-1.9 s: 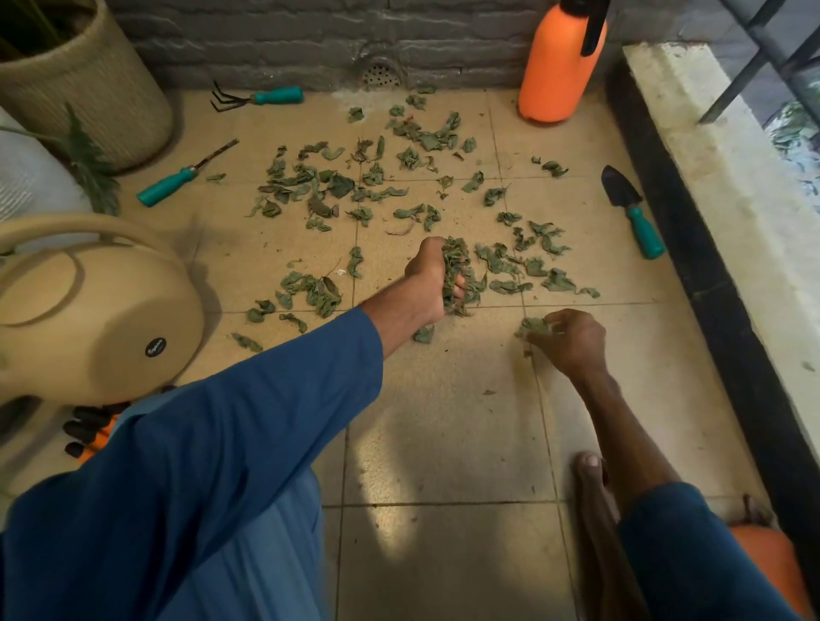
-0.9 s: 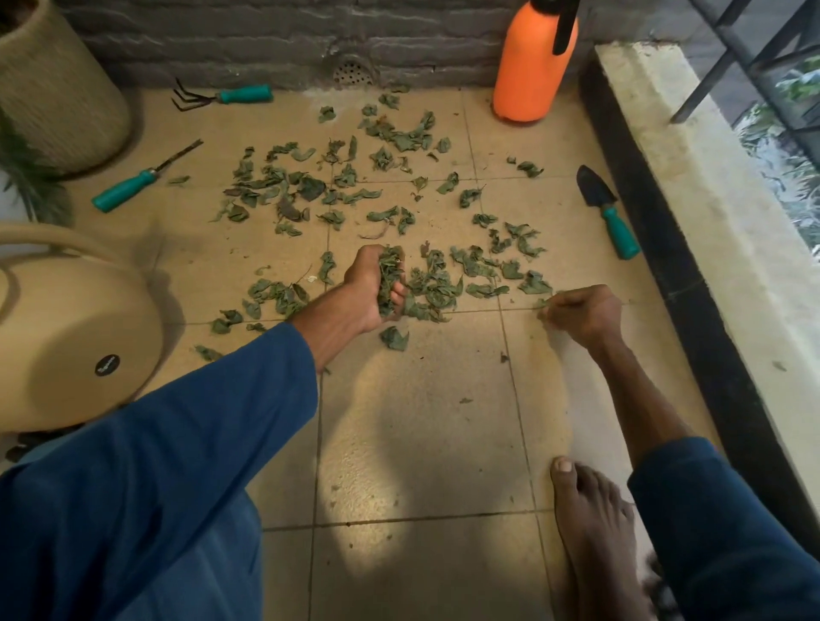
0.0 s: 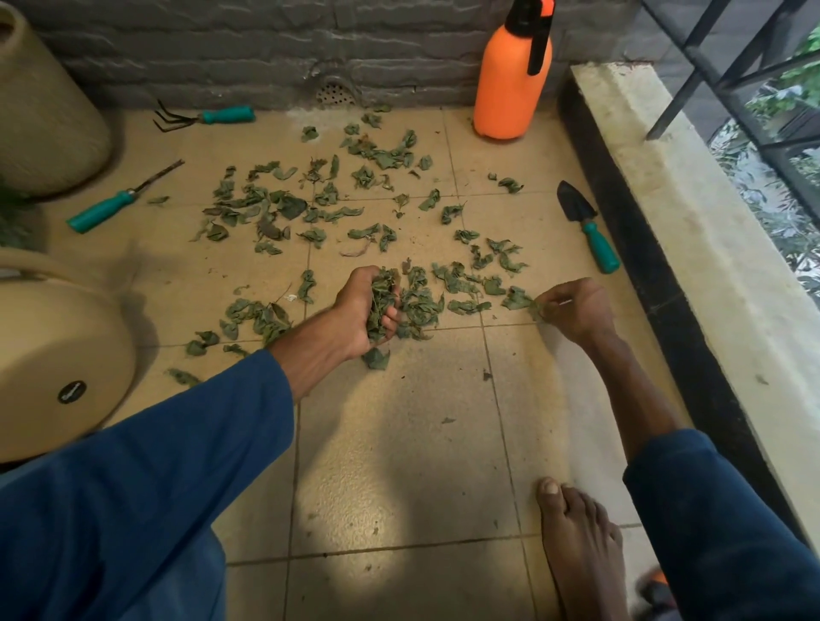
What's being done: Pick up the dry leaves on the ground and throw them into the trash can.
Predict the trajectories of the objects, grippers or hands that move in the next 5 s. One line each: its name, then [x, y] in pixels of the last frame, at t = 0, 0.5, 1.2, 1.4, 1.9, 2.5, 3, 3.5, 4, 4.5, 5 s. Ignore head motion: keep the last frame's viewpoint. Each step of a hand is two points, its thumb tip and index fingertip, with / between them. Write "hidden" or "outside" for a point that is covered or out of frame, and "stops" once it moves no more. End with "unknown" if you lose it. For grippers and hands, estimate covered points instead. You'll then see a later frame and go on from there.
large handful of dry leaves: [382, 301] [372, 302] [367, 303] [371, 302] [358, 300] [366, 300] [361, 300] [355, 299] [351, 302] stops
small bunch of dry leaves: [537, 309] [514, 314] [510, 305] [513, 303] [485, 290] [494, 301] [475, 322] [451, 307] [457, 316] [423, 309] [427, 293]
left hand: [382, 279]/[398, 290] [375, 282]/[388, 290] [368, 282]/[381, 292] [371, 283]/[384, 293] [357, 279]/[371, 289] [365, 277]/[379, 290] [361, 277]/[375, 290] [354, 277]/[367, 289] [351, 279]/[364, 290] [343, 270]/[359, 287] [344, 275]/[360, 289]
right hand: [543, 310]/[539, 301] [526, 318]/[519, 312] [525, 306]/[518, 300] [522, 308]/[522, 285] [492, 287]/[489, 282] [508, 301]/[504, 284] [487, 322]/[479, 316] [458, 311]/[455, 302] [466, 322]/[465, 306] [426, 313]/[430, 298] [441, 296]/[445, 282]

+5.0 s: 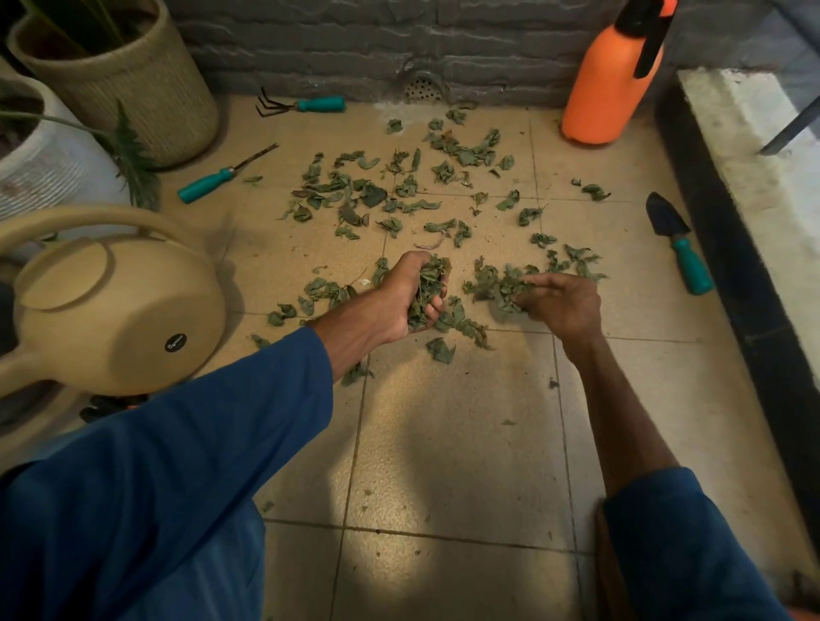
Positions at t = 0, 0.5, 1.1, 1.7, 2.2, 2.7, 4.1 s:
large handful of dry leaves: [428, 289] [429, 291] [423, 289] [425, 286] [426, 284] [423, 287] [370, 276]
small bunch of dry leaves: [504, 292] [496, 290] [476, 262] [440, 273] [440, 272] [437, 277] hidden
left hand: [428, 265]/[444, 280] [431, 266]/[446, 283] [417, 263]/[441, 279] [435, 258]/[454, 279] [435, 261]/[460, 276] [440, 264]/[447, 278] [383, 256]/[394, 270]
right hand: [519, 297]/[524, 283] [510, 299]/[515, 282] [494, 271]/[496, 239] [447, 281]/[443, 257] [445, 285]/[448, 250] [442, 288]/[449, 273] [433, 347]/[429, 341]

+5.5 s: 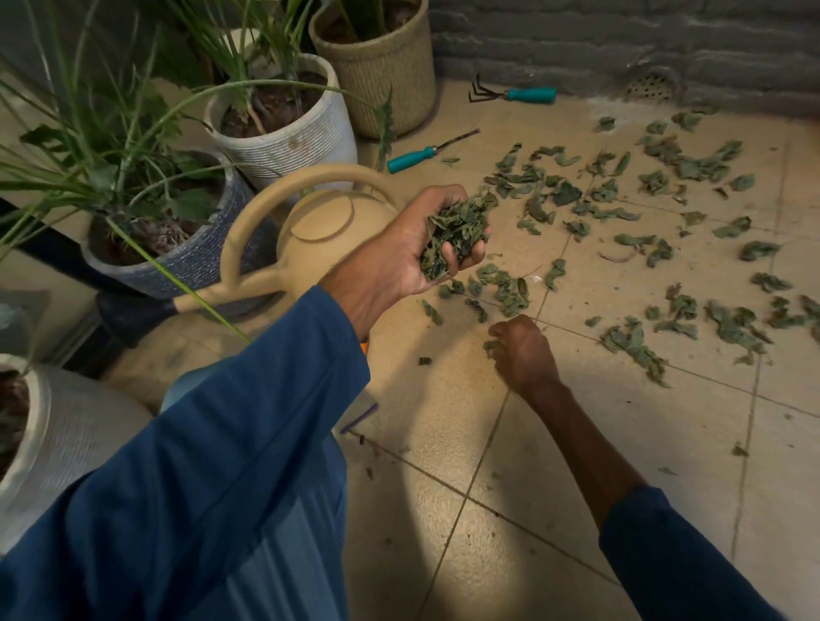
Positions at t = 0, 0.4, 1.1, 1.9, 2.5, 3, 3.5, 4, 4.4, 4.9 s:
large handful of dry leaves: [455, 233] [428, 240] [421, 236] [412, 241] [421, 240] [424, 241] [407, 239] [419, 240] [431, 244] [442, 248]
small bunch of dry leaves: [492, 347] [485, 328] [472, 322] [423, 327] [482, 286] [468, 315] [459, 281] [435, 293] [436, 304] [496, 281]
left hand: [470, 213]/[486, 225] [442, 219]/[458, 231] [431, 213]/[448, 228] [423, 221]/[440, 234] [431, 217]/[448, 233] [436, 221]/[455, 234] [417, 219]/[437, 234] [429, 221]/[446, 234] [443, 225]/[460, 237] [452, 227]/[469, 241]
right hand: [497, 355]/[491, 335] [493, 324]/[481, 327] [482, 330]/[470, 319] [430, 326]/[421, 324] [490, 295]/[478, 290] [477, 320]/[468, 312] [463, 283]/[455, 274] [440, 287]/[435, 288] [440, 299]/[438, 293] [493, 279]/[502, 268]

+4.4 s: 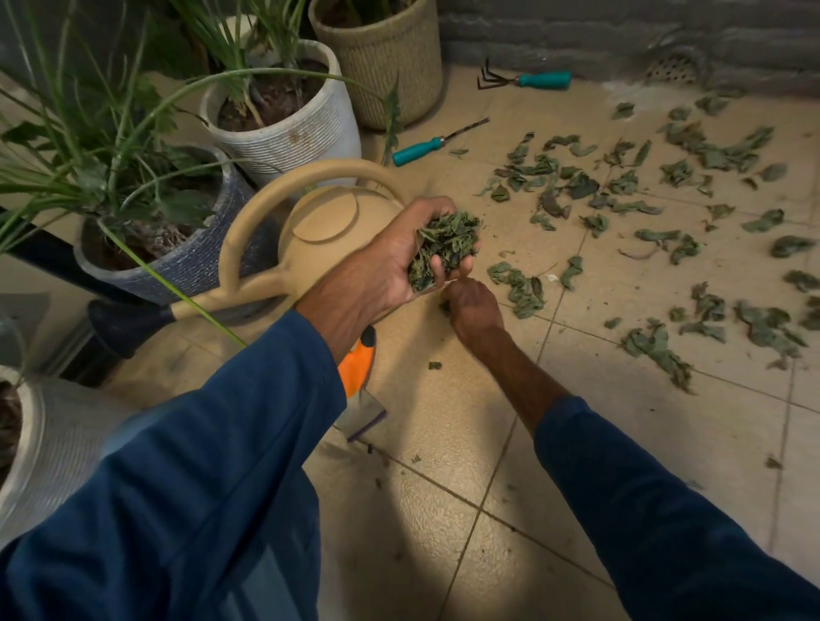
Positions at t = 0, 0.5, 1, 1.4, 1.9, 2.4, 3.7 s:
large handful of dry leaves: [443, 246] [456, 250] [500, 256] [555, 269] hidden hidden hidden
small bunch of dry leaves: [446, 305] [511, 282] [541, 293] [566, 291] hidden hidden hidden
left hand: [457, 225]/[475, 238] [466, 227]/[485, 242] [509, 233]/[525, 251] [546, 247]/[554, 262] unknown
right hand: [450, 300]/[448, 294] [508, 280]/[517, 268] [548, 292]/[558, 279] [557, 289]/[559, 277] unknown

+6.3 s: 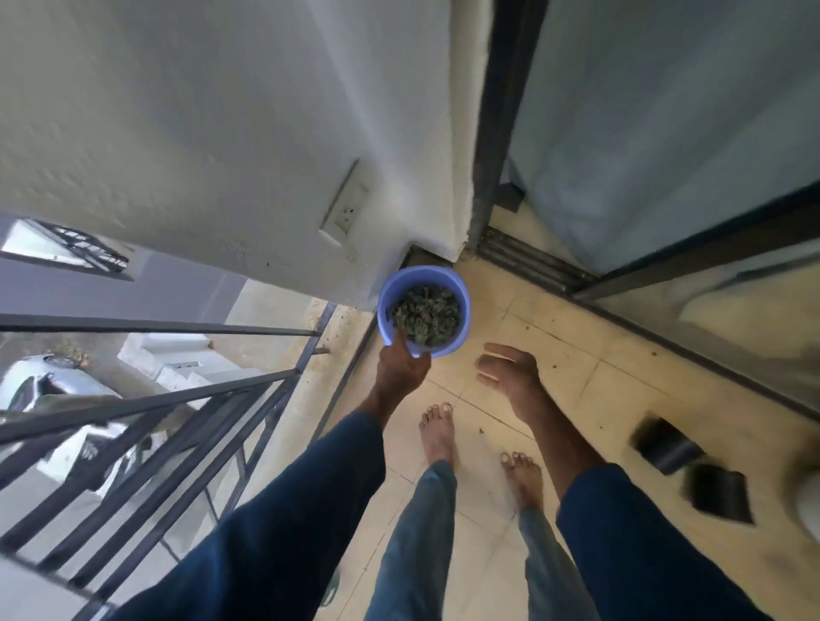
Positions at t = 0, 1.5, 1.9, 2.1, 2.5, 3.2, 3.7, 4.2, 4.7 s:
left hand: [424, 352]/[402, 338] outside outside outside unknown
right hand: [476, 366]/[480, 352] outside unknown

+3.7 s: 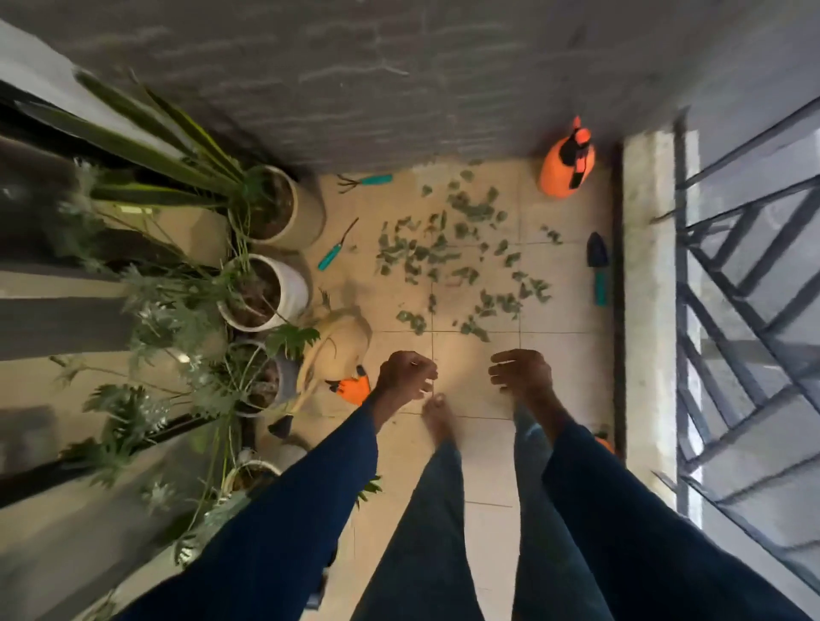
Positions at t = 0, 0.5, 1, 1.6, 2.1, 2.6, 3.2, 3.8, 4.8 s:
small clump of dry leaves: [474, 329] [474, 329] [474, 329] [474, 329] [471, 326] [477, 319] [454, 309] [437, 304] [426, 303]
small dry leaf pieces: hidden hidden hidden hidden hidden [461, 333] [461, 333] [464, 327] [421, 313]
left hand: [430, 367]/[435, 373] [468, 340]/[472, 344] [464, 329]/[463, 333] [461, 301]/[460, 300] [458, 312]/[456, 313] [464, 302]/[464, 312] [448, 303]/[454, 310] [442, 294]/[442, 305] [423, 286]/[432, 296]
right hand: [496, 375]/[490, 367] [499, 347]/[498, 339] [481, 332]/[481, 325] [477, 307]/[475, 303] [470, 331]/[475, 324] [479, 323]/[479, 318] [464, 313]/[458, 308] [467, 325]/[464, 323] [425, 308]/[428, 304]

